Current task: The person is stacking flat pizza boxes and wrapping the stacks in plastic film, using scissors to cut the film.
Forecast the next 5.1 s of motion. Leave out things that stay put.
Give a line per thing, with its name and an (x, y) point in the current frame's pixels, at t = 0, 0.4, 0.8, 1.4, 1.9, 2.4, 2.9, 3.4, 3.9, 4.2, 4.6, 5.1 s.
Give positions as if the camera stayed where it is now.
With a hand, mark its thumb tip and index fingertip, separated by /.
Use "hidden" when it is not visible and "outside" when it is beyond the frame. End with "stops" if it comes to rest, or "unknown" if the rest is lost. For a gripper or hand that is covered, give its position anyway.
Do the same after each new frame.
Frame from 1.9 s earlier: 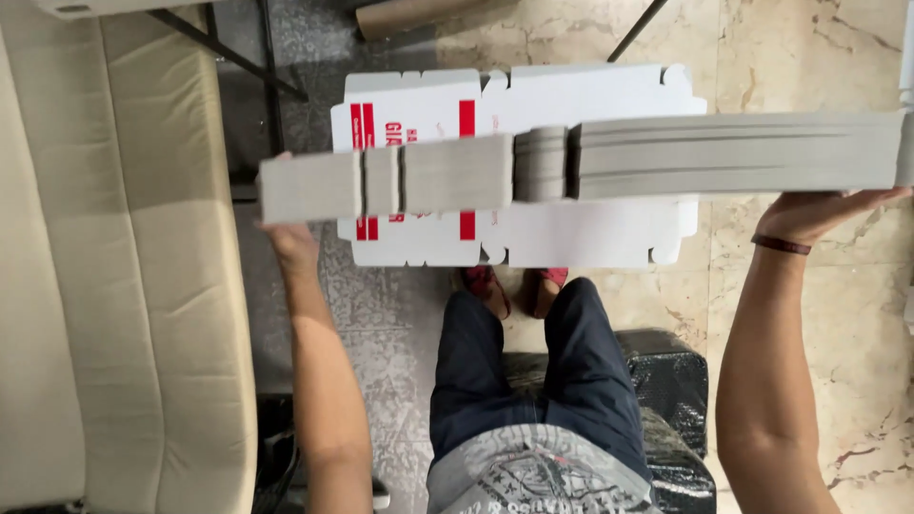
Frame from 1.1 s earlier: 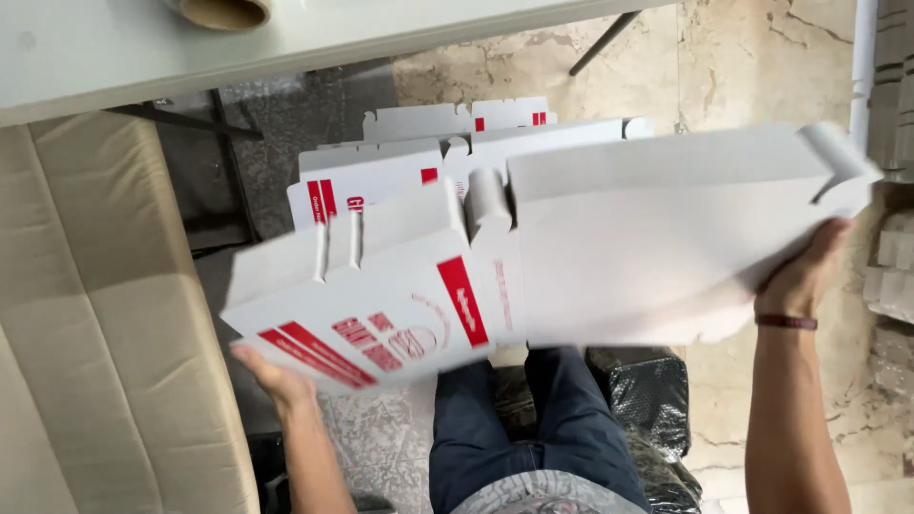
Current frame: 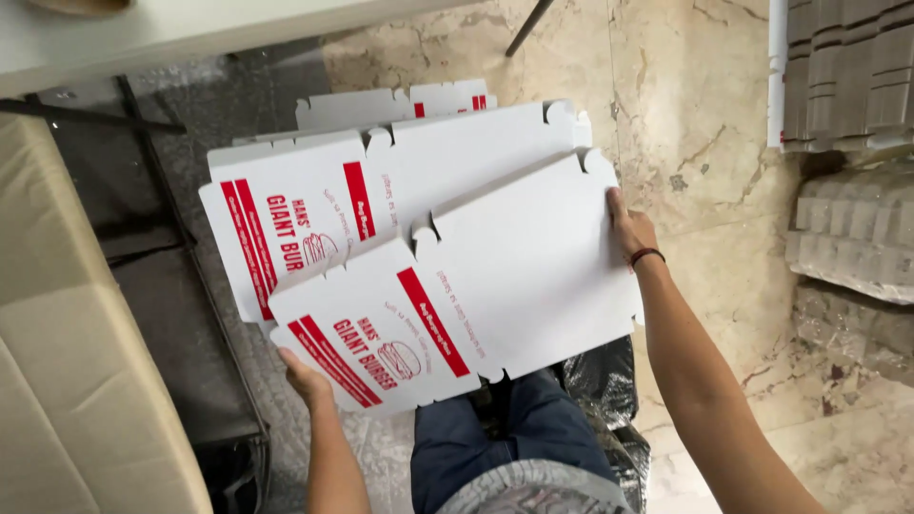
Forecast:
thick stack of flat white burger boxes: (464, 290) (468, 300) (512, 359) (757, 320) (892, 210) outside outside outside outside outside outside outside
left hand: (282, 341)/(305, 340) (278, 344)/(308, 344) (245, 401)/(264, 384) (551, 281)/(551, 275) (901, 10)/(767, 79) outside outside outside outside outside outside outside
right hand: (605, 187)/(607, 223) (626, 207)/(624, 238) (759, 267)/(727, 302) outside outside outside outside outside outside outside outside outside

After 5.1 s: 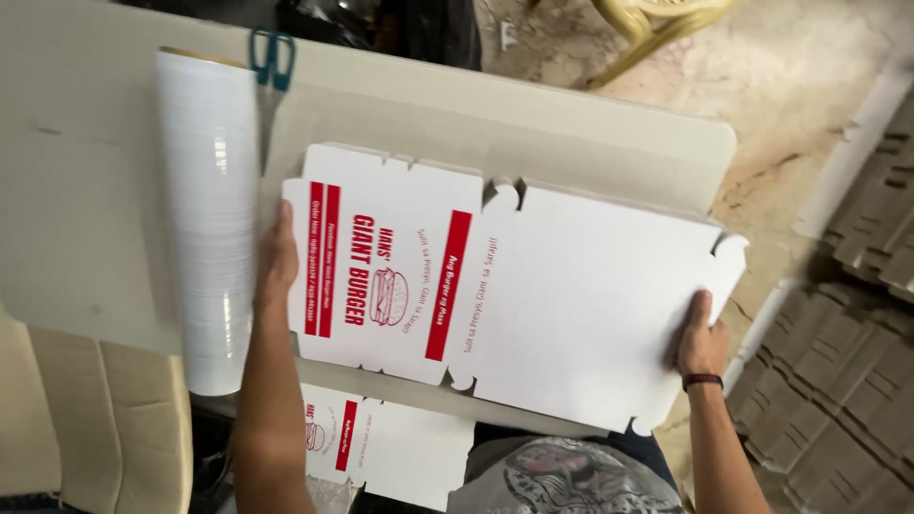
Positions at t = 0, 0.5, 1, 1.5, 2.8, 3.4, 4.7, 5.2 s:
thick stack of flat white burger boxes: (507, 290) (505, 279) (487, 270) (492, 281) (570, 253) (521, 227) stops
left hand: (296, 188)/(312, 220) (258, 189)/(277, 201) (345, 339)/(319, 331) (600, 416)/(567, 388) (631, 385)/(620, 373) (677, 436)/(650, 428) outside outside
right hand: (703, 289)/(679, 322) (709, 278)/(687, 310) (696, 285)/(681, 292) (756, 255)/(743, 236) (713, 196)/(725, 184) (835, 209)/(829, 164) (605, 432)/(605, 417) (489, 474)/(507, 448)

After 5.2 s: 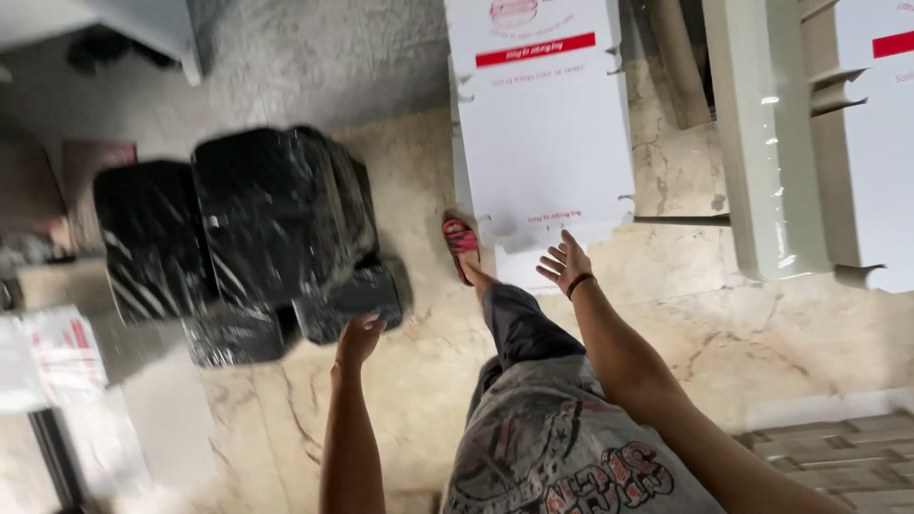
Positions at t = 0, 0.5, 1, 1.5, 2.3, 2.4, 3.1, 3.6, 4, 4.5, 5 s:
thinner stack of flat white burger boxes: (543, 86) (541, 86) (546, 86) (531, 89) (457, 90) (462, 94) (502, 111) (513, 110) (555, 104) (462, 217) (517, 391)
left hand: (387, 320)/(377, 314) (413, 146)/(409, 142) outside outside outside outside outside outside outside (556, 35)/(519, 58) (661, 260)/(624, 246)
right hand: (563, 229)/(563, 247) (547, 206)/(545, 231) (531, 218)/(528, 240) (549, 216)/(528, 246) (496, 213)/(461, 230) (501, 212)/(465, 236) (526, 290)/(541, 284) (564, 260)/(590, 259) (595, 292)/(564, 289) (494, 394)/(450, 386) outside

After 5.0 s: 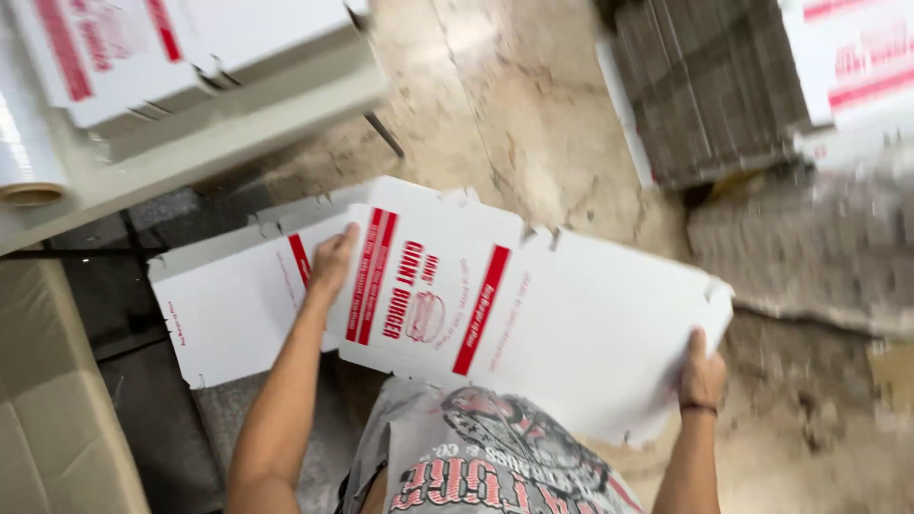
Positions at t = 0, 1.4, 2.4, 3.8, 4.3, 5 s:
thinner stack of flat white burger boxes: (521, 314) (202, 7) (238, 24) (224, 1) outside outside
left hand: (356, 225)/(360, 247) outside outside/(49, 21) (133, 61)/(134, 78) (314, 40)/(329, 70) outside/(380, 22)
right hand: (694, 327)/(688, 347) outside outside outside outside outside

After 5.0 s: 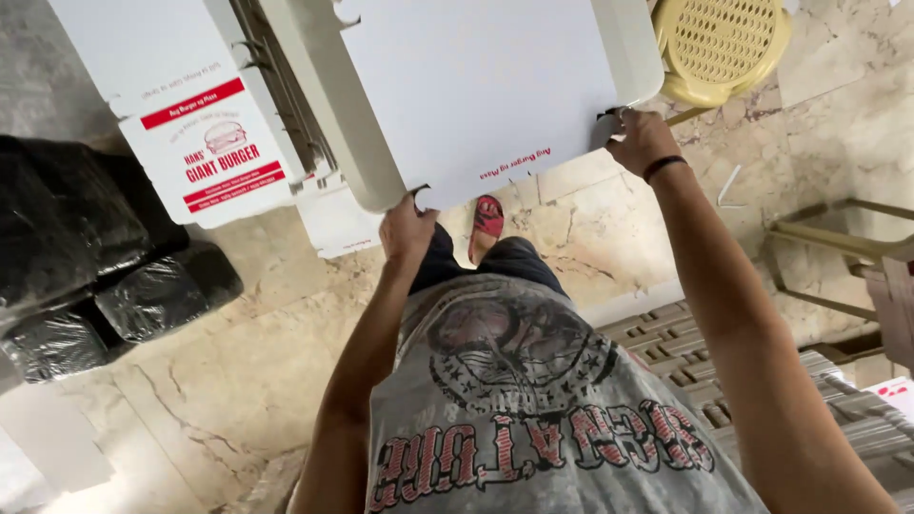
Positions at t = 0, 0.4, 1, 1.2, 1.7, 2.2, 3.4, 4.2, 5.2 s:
thinner stack of flat white burger boxes: (471, 64) (476, 74) (479, 52) outside stops
sheet of clear plastic film: (621, 64) (621, 64) (621, 64) (621, 64) (621, 64) (523, 165) (476, 167) (509, 170) (510, 163)
left hand: (436, 210)/(422, 198) (433, 207)/(423, 206) (436, 215)/(420, 220) (441, 226)/(394, 215) (439, 232)/(436, 232) (387, 186)/(395, 197) (405, 210)/(412, 188) (408, 202)/(408, 201) (404, 198)/(405, 191)
right hand: (606, 147)/(617, 129) (613, 133)/(621, 122) (608, 141)/(620, 125) (627, 126)/(639, 122) (603, 160)/(599, 157) (641, 93)/(634, 107) (415, 220)/(413, 204) (440, 208)/(453, 207) (418, 212)/(409, 188)

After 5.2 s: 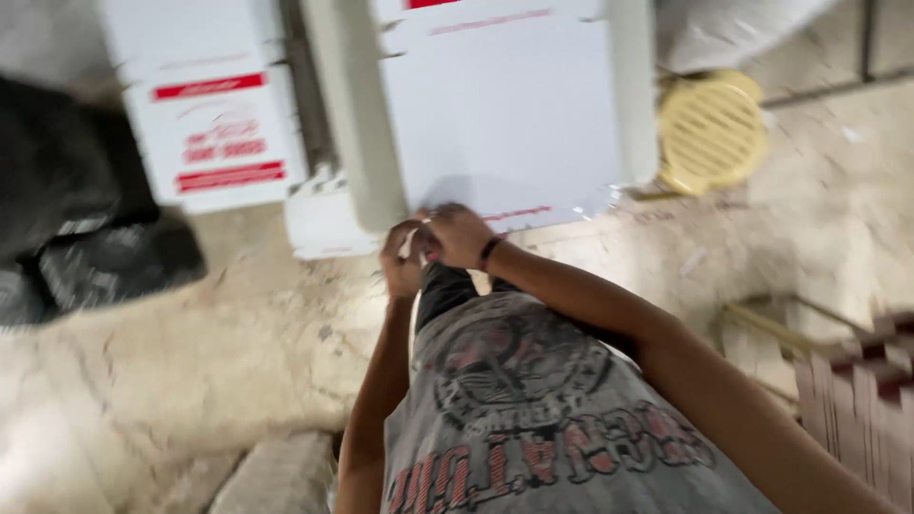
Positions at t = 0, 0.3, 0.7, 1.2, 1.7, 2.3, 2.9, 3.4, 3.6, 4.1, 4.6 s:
thinner stack of flat white burger boxes: (497, 79) (497, 79) (497, 79) (497, 79) (497, 79) (497, 79) (497, 79) (497, 79) (497, 79) (491, 21) (499, 31)
sheet of clear plastic film: (521, 217) (532, 201) (534, 211) (617, 189) (630, 179) (623, 181) (623, 183) (600, 191) (595, 195) (520, 219) (522, 213)
left hand: (416, 228)/(419, 222) (430, 230)/(430, 222) (452, 211)/(457, 194) (591, 211)/(594, 209) (613, 202)/(613, 201) (613, 194)/(615, 194) (623, 190)/(618, 184) (592, 172)/(620, 167) (563, 169)/(590, 162) (391, 193)/(382, 201) (440, 195)/(420, 206)
right hand: (425, 243)/(422, 219) (506, 216)/(511, 210) (637, 230)/(657, 204) (624, 209)/(633, 205) (615, 206)/(622, 205) (607, 207)/(615, 210) (607, 190)/(608, 188) (605, 185)/(611, 184) (607, 181)/(600, 191) (613, 172)/(615, 189) (618, 179)/(638, 182)

